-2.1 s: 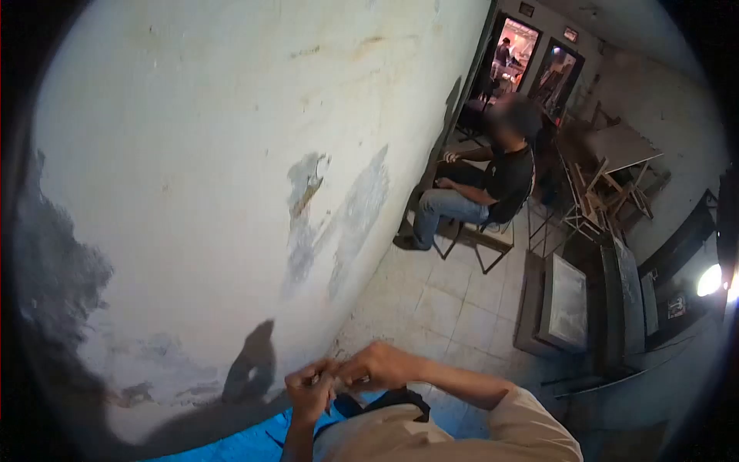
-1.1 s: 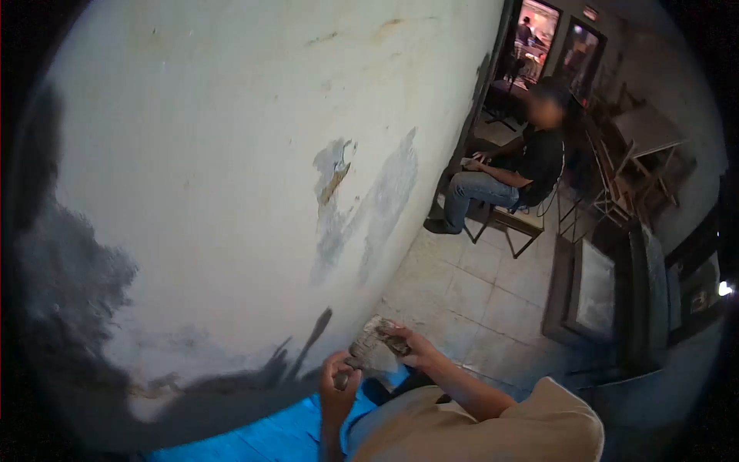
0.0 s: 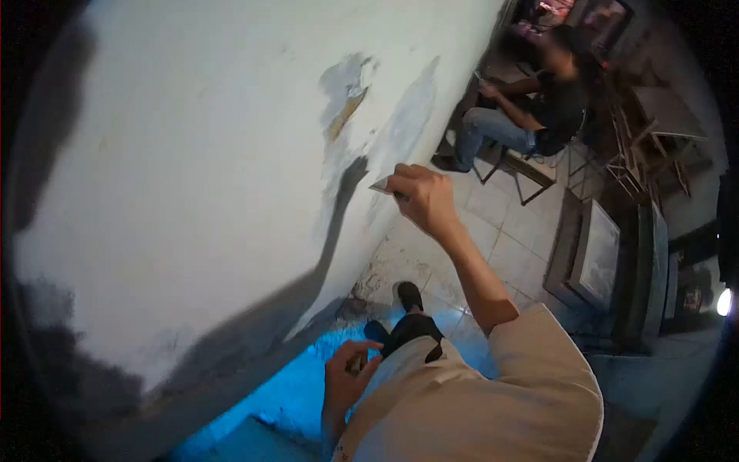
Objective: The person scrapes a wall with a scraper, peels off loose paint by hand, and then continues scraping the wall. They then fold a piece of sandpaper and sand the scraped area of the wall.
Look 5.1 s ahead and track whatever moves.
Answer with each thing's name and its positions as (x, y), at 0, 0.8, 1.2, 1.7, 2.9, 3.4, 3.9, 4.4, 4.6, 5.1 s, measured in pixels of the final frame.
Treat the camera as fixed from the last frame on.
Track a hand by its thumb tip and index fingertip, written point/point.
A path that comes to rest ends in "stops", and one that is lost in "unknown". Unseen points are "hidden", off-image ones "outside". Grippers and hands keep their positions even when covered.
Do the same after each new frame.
scraper with round handle: (354, 364) (365, 356) (426, 406) (549, 354) (468, 364) (419, 331) (364, 358) (336, 410) (338, 416) (339, 420)
flat rectangular scraper blade: (386, 187) (399, 258) (451, 308) (540, 328) (493, 379) (472, 345) (414, 311) (301, 353) (289, 309) (44, 319)
left hand: (377, 359)/(374, 347) (390, 351)/(384, 342) (448, 384)/(445, 377) (561, 345)/(554, 301) (482, 371)/(464, 344) (440, 327)/(415, 313) (382, 351)/(361, 341) (343, 399)/(319, 393) (345, 407)/(320, 400) (343, 410)/(320, 401)
right hand: (397, 188)/(394, 190) (400, 257)/(401, 258) (455, 311)/(451, 300) (541, 324)/(542, 318) (498, 377)/(480, 371) (481, 343)/(462, 333) (412, 309)/(404, 293) (304, 344)/(279, 354) (265, 295)/(172, 238) unknown

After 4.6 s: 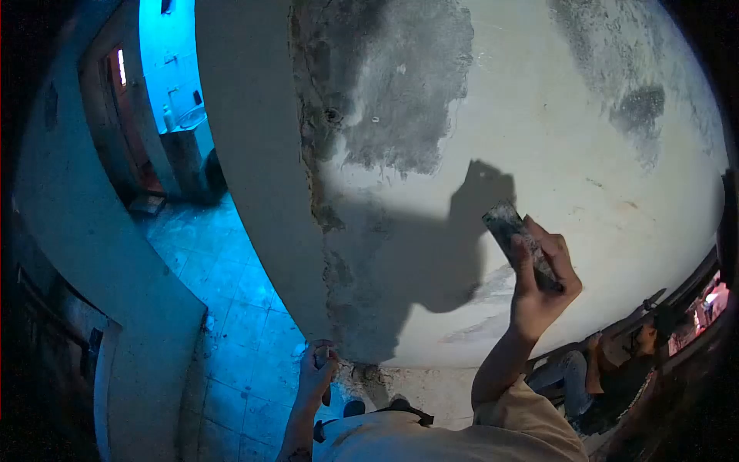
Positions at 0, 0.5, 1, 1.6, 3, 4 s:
scraper with round handle: (322, 362) (321, 363) (314, 377) (377, 373) (401, 363) (356, 364)
flat rectangular scraper blade: (518, 245) (482, 178) (544, 214) (435, 353) (493, 377) (523, 300)
left hand: (335, 364)/(332, 344) (334, 362)/(333, 344) (326, 379)/(325, 359) (391, 382)/(392, 365) (411, 371)/(406, 370) (367, 362)/(366, 361)
right hand: (516, 240)/(526, 221) (475, 181)/(483, 160) (547, 207)/(553, 191) (437, 354)/(439, 347) (493, 377)/(492, 372) (525, 301)/(528, 302)

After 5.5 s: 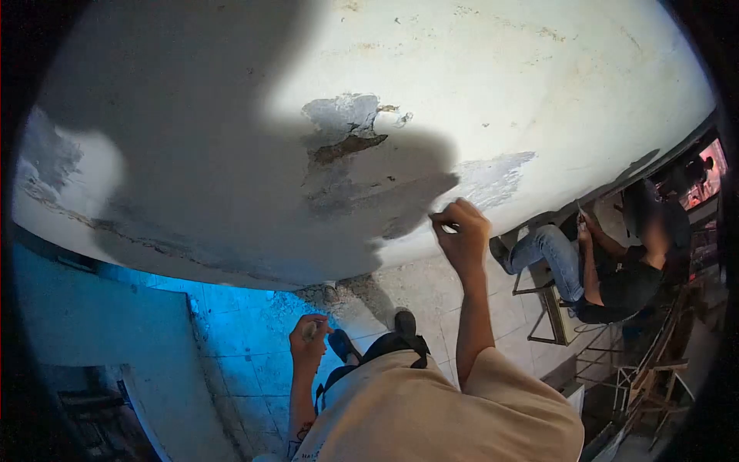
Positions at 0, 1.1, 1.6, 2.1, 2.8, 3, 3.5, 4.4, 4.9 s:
scraper with round handle: (311, 330) (324, 305) (324, 340) (309, 331) (310, 334) (317, 317) (311, 316) (305, 316) (302, 327)
flat rectangular scraper blade: (440, 219) (368, 311) (355, 344) (355, 342) (459, 204) (420, 199) (434, 200) (414, 206) (418, 201)
left hand: (323, 320)/(322, 318) (340, 305)/(338, 299) (341, 347)/(341, 336) (327, 333)/(326, 325) (328, 325)/(322, 317) (336, 311)/(332, 302) (330, 307)/(326, 299) (327, 307)/(321, 299) (320, 314)/(314, 307)
right hand: (437, 217)/(442, 220) (366, 329)/(373, 328) (357, 350)/(367, 350) (352, 342)/(348, 330) (460, 211)/(455, 200) (426, 206)/(425, 200) (437, 205)/(432, 196) (425, 209)/(425, 208) (432, 206)/(430, 203)

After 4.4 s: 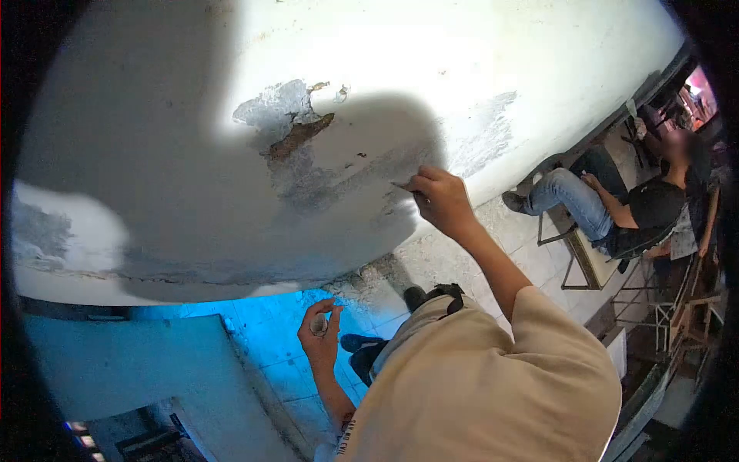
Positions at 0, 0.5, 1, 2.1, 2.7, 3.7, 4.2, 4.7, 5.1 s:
scraper with round handle: (319, 325) (319, 336) (324, 334) (336, 314) (334, 318) (340, 318) (341, 326) (338, 336) (326, 344)
flat rectangular scraper blade: (404, 187) (407, 181) (431, 184) (421, 179) (434, 164) (425, 174) (406, 186) (426, 184) (418, 191)
left hand: (338, 310)/(331, 304) (334, 319)/(327, 312) (342, 317)/(337, 311) (355, 298)/(346, 290) (354, 300)/(346, 292) (359, 299)/(354, 293) (360, 308)/(352, 300) (355, 318)/(349, 313) (342, 324)/(333, 318)
right hand: (417, 187)/(416, 186) (423, 182)/(420, 180) (435, 186)/(432, 183) (432, 181)/(428, 176) (442, 172)/(441, 169) (436, 185)/(433, 178) (419, 194)/(419, 187) (435, 187)/(438, 186) (423, 194)/(423, 190)

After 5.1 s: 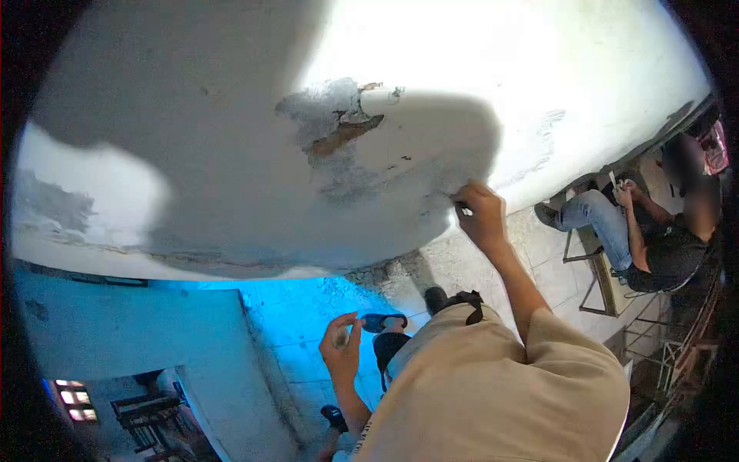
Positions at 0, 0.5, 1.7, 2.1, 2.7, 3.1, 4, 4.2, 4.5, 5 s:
scraper with round handle: (341, 337) (351, 327) (344, 336) (348, 334) (346, 345) (349, 336) (353, 338) (360, 336) (351, 340) (357, 330)
flat rectangular scraper blade: (453, 199) (437, 206) (442, 201) (443, 197) (461, 200) (425, 205) (470, 198) (455, 200) (449, 203) (439, 203)
left hand: (359, 319)/(352, 313) (371, 312)/(364, 303) (363, 319)/(356, 312) (365, 317)/(358, 308) (365, 326)/(360, 319) (368, 320)/(363, 315) (373, 322)/(367, 314) (379, 323)/(372, 314) (372, 325)/(366, 318) (375, 318)/(370, 309)
right hand: (457, 201)/(457, 198) (448, 212)/(442, 204) (451, 204)/(449, 203) (449, 201)/(450, 196) (454, 201)/(455, 200) (434, 208)/(436, 206) (464, 201)/(462, 196) (457, 203)/(455, 200) (452, 205)/(448, 204) (439, 201)/(441, 204)

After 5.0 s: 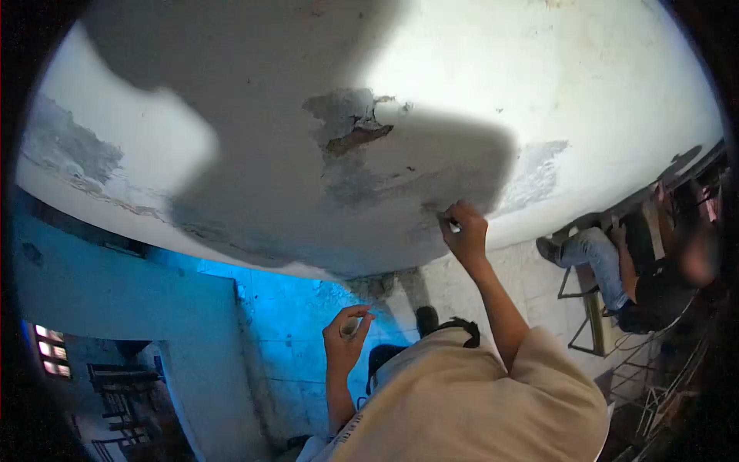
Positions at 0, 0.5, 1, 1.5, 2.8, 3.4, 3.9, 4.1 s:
scraper with round handle: (349, 327) (355, 330) (375, 328) (342, 337) (336, 341) stops
flat rectangular scraper blade: (445, 217) (464, 218) (413, 227) (420, 223) (451, 211) (442, 205) (453, 209) (452, 212)
left hand: (368, 317)/(365, 309) (375, 320)/(373, 312) (387, 322)/(386, 313) (354, 329)/(351, 318) (344, 332)/(343, 323) stops
right hand: (445, 215)/(446, 218) (459, 217)/(461, 215) (418, 223)/(417, 222) (419, 222)/(416, 219) (445, 208)/(450, 207) (447, 206)/(448, 205) (447, 205)/(453, 207) (446, 210)/(451, 211)

